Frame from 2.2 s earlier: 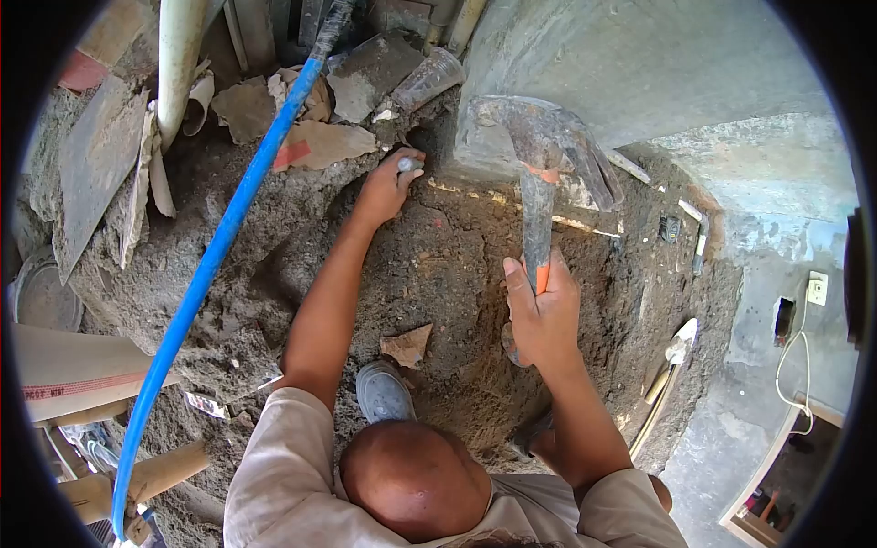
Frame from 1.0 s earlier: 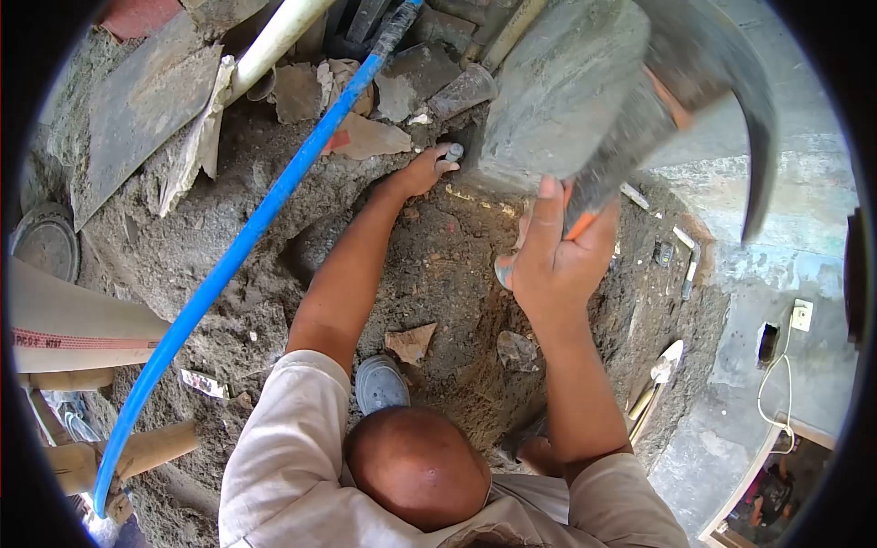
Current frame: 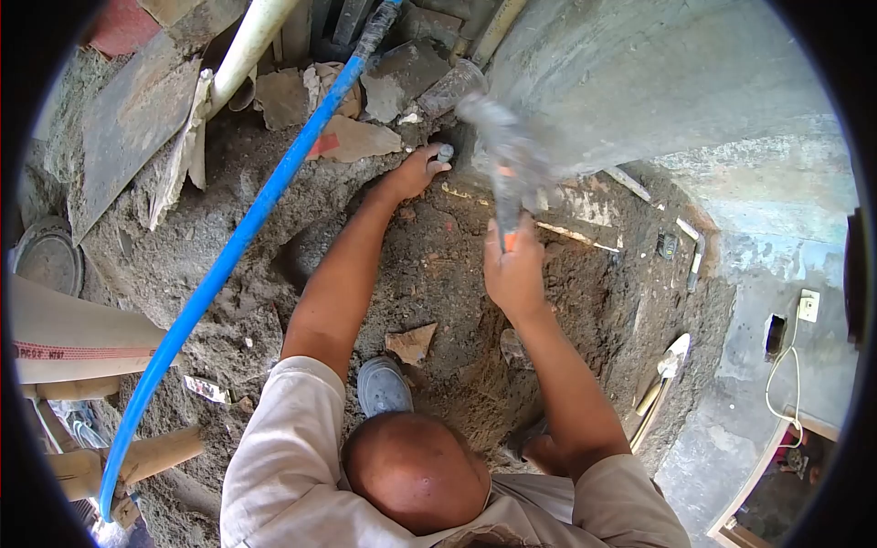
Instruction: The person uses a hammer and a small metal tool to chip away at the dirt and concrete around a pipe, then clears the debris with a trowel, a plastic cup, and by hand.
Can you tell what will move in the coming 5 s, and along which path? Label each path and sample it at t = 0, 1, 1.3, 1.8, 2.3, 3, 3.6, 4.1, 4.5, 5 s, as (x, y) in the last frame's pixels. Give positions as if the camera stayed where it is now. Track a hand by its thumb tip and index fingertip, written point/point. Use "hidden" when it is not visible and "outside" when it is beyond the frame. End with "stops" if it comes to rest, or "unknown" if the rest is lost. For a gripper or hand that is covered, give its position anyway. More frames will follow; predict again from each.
claw hammer with orange grip: (507, 199) (556, 283) (546, 275) (518, 280) (481, 303) (496, 316) (489, 317) (471, 264) (504, 302) (512, 300)
small chisel with teal handle: (443, 155) (443, 246) (445, 221) (447, 221) (441, 223) (425, 205) (437, 205) (424, 204) (414, 203) (442, 233)
left hand: (444, 165)/(445, 151) (439, 241)/(452, 220) (437, 227)/(452, 203) (438, 227)/(452, 200) (433, 222)/(449, 200) (421, 200)/(431, 182) (429, 208)/(446, 186) (443, 218)/(449, 199) (424, 189)/(425, 180) (449, 221)/(451, 212)
right hand: (497, 224)/(510, 222) (535, 307)/(543, 321) (525, 305)/(534, 317) (506, 311)/(519, 316) (492, 308)/(501, 293) (501, 337)/(510, 318) (491, 326)/(503, 313) (488, 290)/(497, 275) (509, 326)/(520, 312) (507, 329)/(519, 321)

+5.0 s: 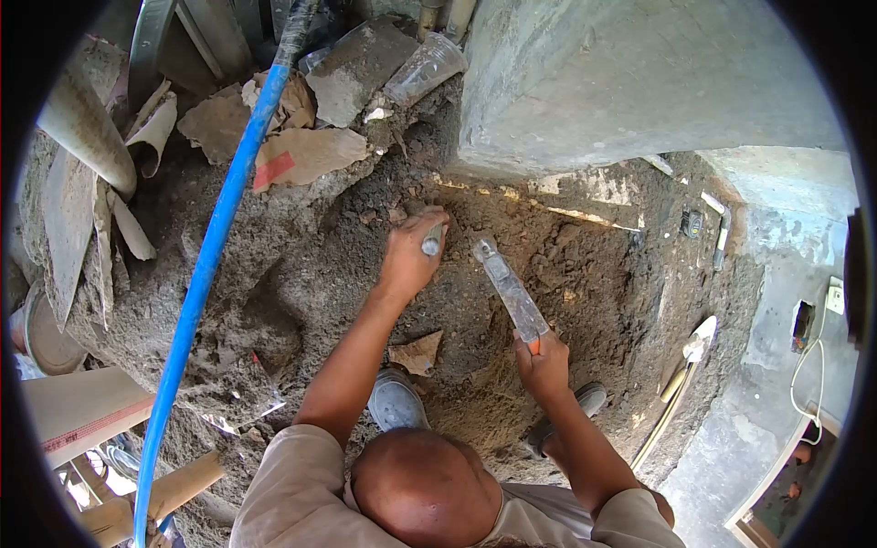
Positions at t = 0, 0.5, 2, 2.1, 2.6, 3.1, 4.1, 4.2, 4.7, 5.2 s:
claw hammer with orange grip: (521, 307) (549, 314) (504, 292) (509, 292) (544, 352) (531, 320) (573, 351) (595, 345) (564, 322) (542, 316)
small chisel with teal handle: (433, 240) (473, 256) (454, 236) (451, 235) (452, 236) (452, 243) (454, 241) (458, 232) (454, 220) (455, 228)
left hand: (440, 226)/(441, 214) (478, 239)/(477, 226) (453, 235)/(460, 214) (451, 234)/(457, 214) (449, 236)/(456, 217) (454, 237)/(454, 218) (445, 216)/(457, 223) (444, 211)/(458, 215) (440, 203)/(453, 209) (458, 204)/(455, 212)
right hand: (515, 340)/(529, 330) (530, 341)/(540, 336) (505, 327)/(520, 315) (506, 327)/(519, 318) (505, 336)/(516, 325) (521, 343)/(535, 349) (541, 365)/(555, 357) (556, 358)/(562, 365) (519, 330)/(528, 329) (527, 342)/(539, 349)

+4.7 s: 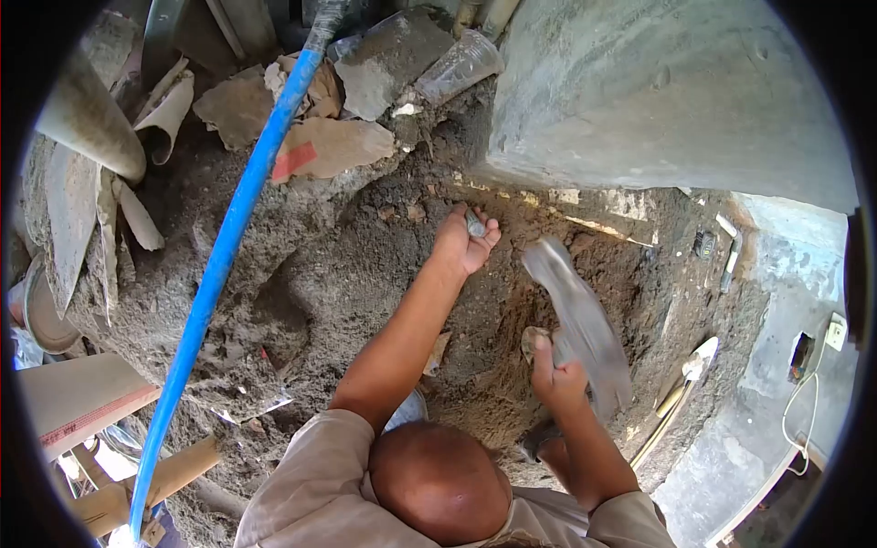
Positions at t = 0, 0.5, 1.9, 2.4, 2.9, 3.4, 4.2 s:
claw hammer with orange grip: (575, 336) (553, 327) (572, 346) (580, 353) (596, 361) (600, 362) (605, 365)
small chisel with teal handle: (473, 222) (474, 231) (527, 277) (541, 262) (474, 244) (474, 229) (507, 228)
left hand: (460, 203)/(473, 211) (479, 207)/(476, 215) (522, 288)/(509, 269) (524, 278)/(513, 252) (479, 251)/(467, 220) (495, 256)/(483, 228) (512, 244)/(505, 236)
right hand: (531, 340)/(539, 339) (536, 351)/(547, 359) (553, 368)/(559, 374) (561, 372)/(565, 383) (570, 377)/(573, 387) (575, 380)/(578, 391) (581, 381)/(583, 396)

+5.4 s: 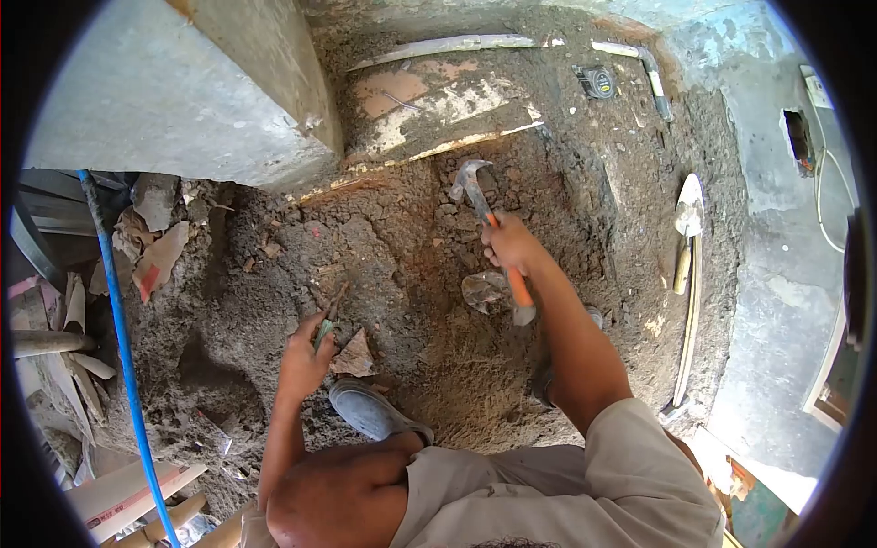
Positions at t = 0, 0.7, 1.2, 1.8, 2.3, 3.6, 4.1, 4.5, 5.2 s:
claw hammer with orange grip: (496, 233) (465, 195) (467, 207) (464, 237) (479, 250) (616, 250) (509, 240) (479, 255) (512, 244)
small chisel with teal handle: (327, 322) (322, 343) (333, 335) (330, 335) (319, 279) (383, 249) (397, 181) (393, 181) (389, 172)
left hand: (330, 334)/(325, 314) (327, 354)/(319, 331) (336, 346)/(328, 324) (332, 345)/(323, 324) (322, 290)/(313, 278) (379, 215)/(389, 226) (378, 172)/(393, 173) (375, 172)/(388, 171) (372, 167)/(384, 163)
right hand: (481, 230)/(484, 230) (447, 189)/(453, 198) (447, 190)/(448, 189) (461, 237)/(456, 221) (470, 269)/(479, 264) (615, 293)/(607, 285) (492, 247)/(491, 259) (459, 260)/(459, 273) (485, 249)/(486, 260)

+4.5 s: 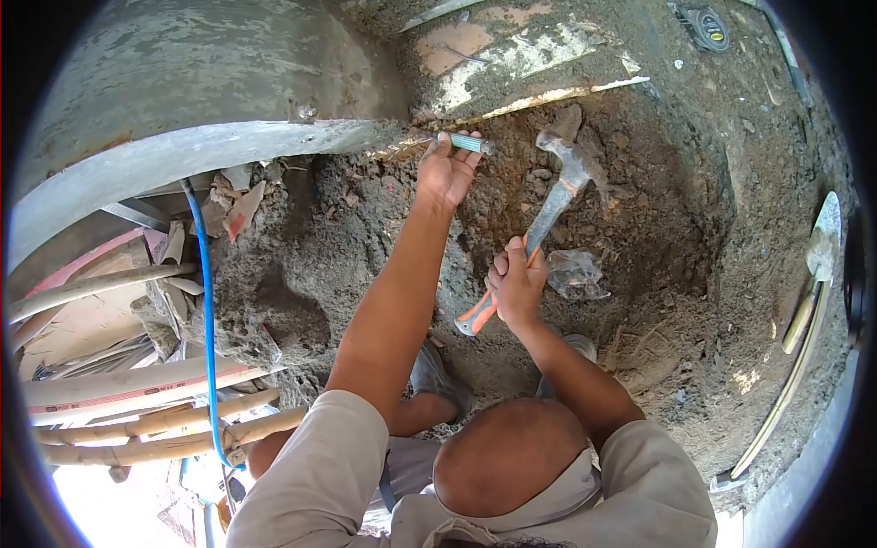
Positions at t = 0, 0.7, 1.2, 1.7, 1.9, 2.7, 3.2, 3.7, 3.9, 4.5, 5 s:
claw hammer with orange grip: (536, 236) (571, 231) (516, 226) (548, 228) (577, 222) (601, 241) (609, 280) (577, 266) (526, 255) (467, 258) (426, 269)
small chisel with teal handle: (460, 141) (454, 132) (454, 134) (450, 146) (451, 173) (341, 243) (331, 211) (348, 209) (342, 191) (331, 224) (339, 341)
left hand: (439, 132)/(454, 131) (434, 128)/(449, 123) (436, 127)/(450, 124) (428, 144)/(439, 138) (432, 163)/(446, 159) (346, 256)/(346, 258) (329, 214)/(339, 206) (347, 215)/(353, 207) (345, 193)/(352, 189) (337, 231)/(336, 221) (349, 354)/(335, 332)
right hand: (509, 238)/(509, 252) (536, 231)/(536, 245) (522, 229)/(525, 235) (526, 240)/(532, 249) (550, 233)/(555, 245) (573, 281)/(587, 293) (560, 327)/(582, 345) (523, 320)/(540, 340) (469, 306)/(490, 325) (419, 300)/(441, 307) (402, 295)/(404, 263)

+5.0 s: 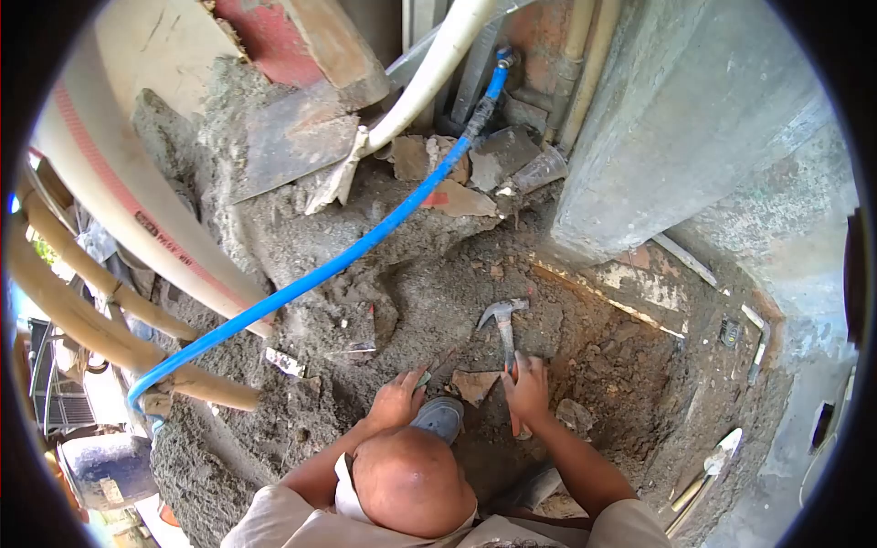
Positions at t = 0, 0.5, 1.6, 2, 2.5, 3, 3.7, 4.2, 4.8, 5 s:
small chisel with teal handle: (426, 375) hidden (283, 378) (283, 378) (283, 378) (283, 378) (283, 378) (283, 378) (283, 378) hidden
gray broken concrete slab piece: (499, 156) (499, 156) (492, 199) (599, 367) (690, 511) hidden hidden hidden hidden hidden
clear plastic cup: hidden hidden hidden (511, 149) (508, 177) (537, 265) (655, 432) (652, 465) (675, 519) outside
clear plastic cup: (540, 171) (540, 171) (540, 171) (540, 171) (540, 171) (540, 171) (547, 164) (544, 208) (687, 493) (698, 543)
left hand: (422, 391)/(421, 364) (353, 413)/(352, 397) (329, 381)/(327, 365) (492, 188)/(496, 174) (510, 167)/(511, 157) (552, 254)/(541, 246) (545, 188)/(518, 140) (531, 230)/(531, 208) (661, 505)/(675, 495) outside
right hand: (505, 373)/(521, 352) (492, 207)/(519, 197) (500, 203)/(489, 164) (591, 396)/(614, 341) (675, 524)/(702, 501) (655, 502)/(679, 483) (640, 437)/(668, 416) (637, 467)/(666, 450) (653, 532)/(678, 505) outside

